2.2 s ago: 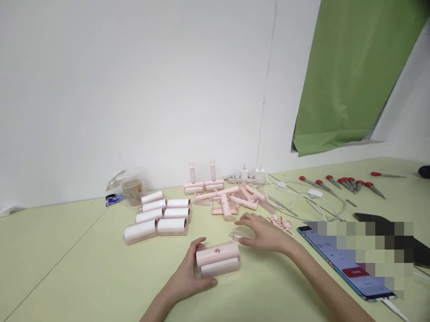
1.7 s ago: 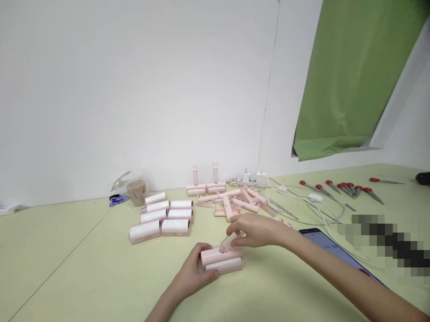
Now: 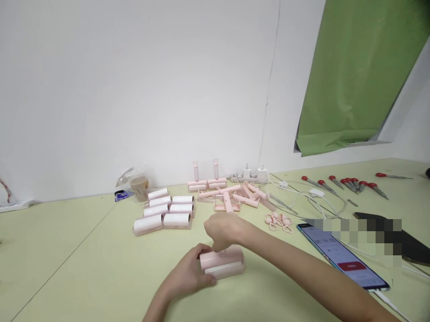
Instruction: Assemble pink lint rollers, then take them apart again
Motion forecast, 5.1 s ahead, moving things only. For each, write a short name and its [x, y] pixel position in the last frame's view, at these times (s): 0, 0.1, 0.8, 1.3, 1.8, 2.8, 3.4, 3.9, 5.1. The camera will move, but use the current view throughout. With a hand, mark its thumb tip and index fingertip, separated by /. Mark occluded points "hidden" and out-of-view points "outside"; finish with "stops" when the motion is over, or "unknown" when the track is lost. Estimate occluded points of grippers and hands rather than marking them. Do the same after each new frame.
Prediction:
pink lint roller head with white roll: [222, 263] [222, 263] [222, 267] [220, 250] [223, 251] [224, 252] [225, 251] [226, 253] hidden
translucent pink handle: hidden hidden [221, 253] [218, 224] [221, 231] hidden hidden hidden hidden
left hand: [213, 282]/[213, 253] [210, 282]/[213, 250] [208, 270]/[222, 245] [213, 264]/[207, 227] [231, 214]/[229, 213] [232, 219]/[227, 230] [230, 228]/[223, 232] [232, 228]/[222, 233] [148, 227]/[133, 221]

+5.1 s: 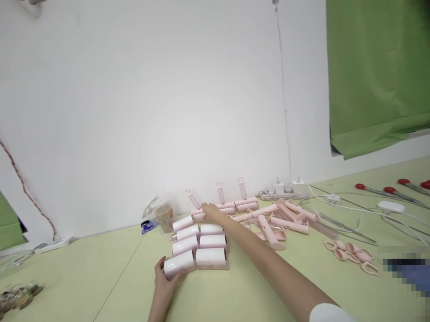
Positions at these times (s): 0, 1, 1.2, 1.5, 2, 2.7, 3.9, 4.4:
white lint roll: [179, 263] [296, 294] [298, 277] [307, 253] [303, 314] [269, 275] [256, 280] [253, 276]
translucent pink roller cover: [181, 272] [264, 282] [247, 265] [268, 278] hidden hidden [280, 276] [280, 276]
pink roller frame: [268, 231] [268, 231] [268, 231] [268, 231] [268, 231] [268, 231] [267, 231] [276, 242]
pink roller end plug: hidden hidden [280, 282] [289, 249] outside [282, 263] [264, 304] [268, 301]
pink roller end plug: hidden hidden [280, 260] [293, 234] [269, 275] hidden hidden hidden
left hand: [179, 265]/[163, 257] [260, 245]/[252, 256] [237, 244]/[233, 240] [256, 281]/[240, 257] [269, 280]/[267, 264] [248, 264]/[247, 254] [237, 250]/[247, 252] [238, 250]/[237, 247]

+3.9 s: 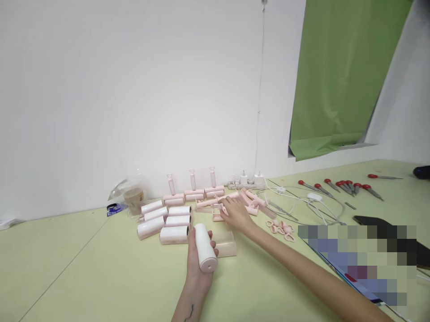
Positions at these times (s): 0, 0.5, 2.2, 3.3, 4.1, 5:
white lint roll: [205, 248] [204, 244] [221, 283] [211, 257] [225, 259] [231, 257]
translucent pink roller cover: [225, 244] [225, 244] [225, 244] [225, 244] [227, 266] [233, 263]
pink roller frame: [225, 213] [230, 221] hidden [220, 252] [223, 247] [230, 245]
left hand: [196, 227]/[204, 229] [195, 226]/[196, 225] [225, 307]/[223, 282] [207, 248]/[205, 227] [216, 268]/[211, 244] [231, 255]/[232, 241]
right hand: [221, 214]/[219, 210] [226, 214]/[221, 208] [235, 291]/[236, 291] [225, 259]/[219, 245] [235, 248]/[225, 238] [242, 224]/[245, 223]

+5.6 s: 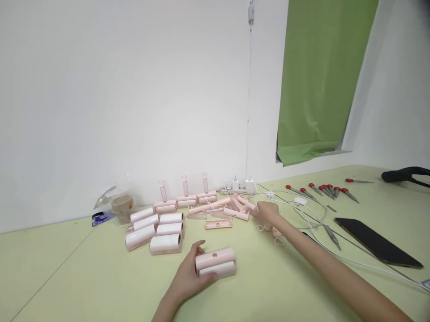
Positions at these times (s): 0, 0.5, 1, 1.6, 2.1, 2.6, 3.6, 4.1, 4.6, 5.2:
white lint roll: [218, 269] [224, 278] [224, 279] [225, 278] [228, 281] [227, 278] [227, 281] [227, 276] [227, 275] [230, 275]
translucent pink roller cover: [219, 275] [224, 285] [224, 288] [228, 289] [231, 292] [227, 285] [229, 290] [224, 277] [223, 273] [225, 268]
pink roller frame: [215, 258] [222, 263] [223, 266] [224, 264] [230, 267] [229, 266] [229, 267] [229, 265] stops
translucent pink handle: [249, 216] [241, 217] [223, 247] [221, 245] [220, 240] [221, 241] [223, 250] [223, 251] [222, 252] hidden
pink heart-shaped handle cap: hidden hidden [230, 232] [228, 228] [226, 224] [222, 225] [219, 221] [221, 224] [222, 227] [222, 231]
left hand: [210, 275]/[204, 243] [218, 285]/[214, 263] [220, 286]/[215, 263] [218, 284]/[202, 243] [232, 240]/[234, 240] [234, 244]/[232, 239] [205, 223]/[227, 250] [208, 228]/[229, 249] [211, 225]/[224, 251] [221, 230]/[223, 256]
right hand: [251, 208]/[254, 208] [250, 215]/[246, 211] [228, 244]/[221, 240] [229, 246]/[222, 232] [220, 233]/[223, 230] [218, 229]/[228, 232] [214, 230]/[210, 235] [217, 232]/[202, 239] unknown

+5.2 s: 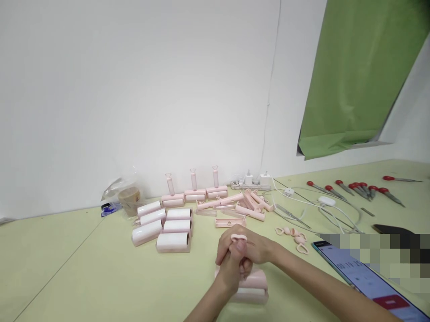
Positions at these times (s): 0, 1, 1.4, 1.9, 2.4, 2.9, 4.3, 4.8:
white lint roll: [249, 293] [253, 305] [252, 306] [251, 300] [251, 301] [252, 307] hidden hidden
translucent pink roller cover: [249, 300] [253, 314] [252, 316] [251, 308] [251, 309] [253, 317] hidden hidden
pink roller frame: [251, 280] [255, 290] [254, 290] [253, 285] [253, 286] [256, 293] hidden hidden
left hand: [238, 238]/[239, 266] [229, 239]/[238, 267] [223, 235]/[238, 265] [235, 237]/[236, 267] [238, 240]/[236, 266] [229, 235]/[235, 266] unknown
right hand: [228, 246]/[218, 269] [228, 244]/[215, 254] [224, 238]/[208, 245] [231, 250]/[224, 259] [235, 254]/[226, 260] [225, 242]/[215, 243] unknown

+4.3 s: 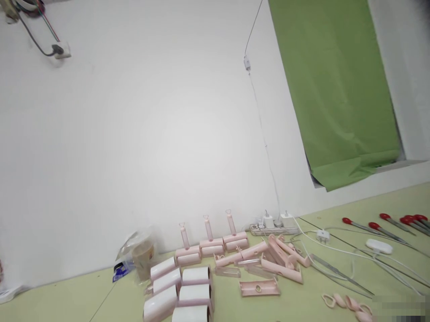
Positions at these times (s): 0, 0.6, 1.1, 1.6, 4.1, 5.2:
pink heart-shaped handle cap: hidden hidden outside [257, 317] outside [264, 314]

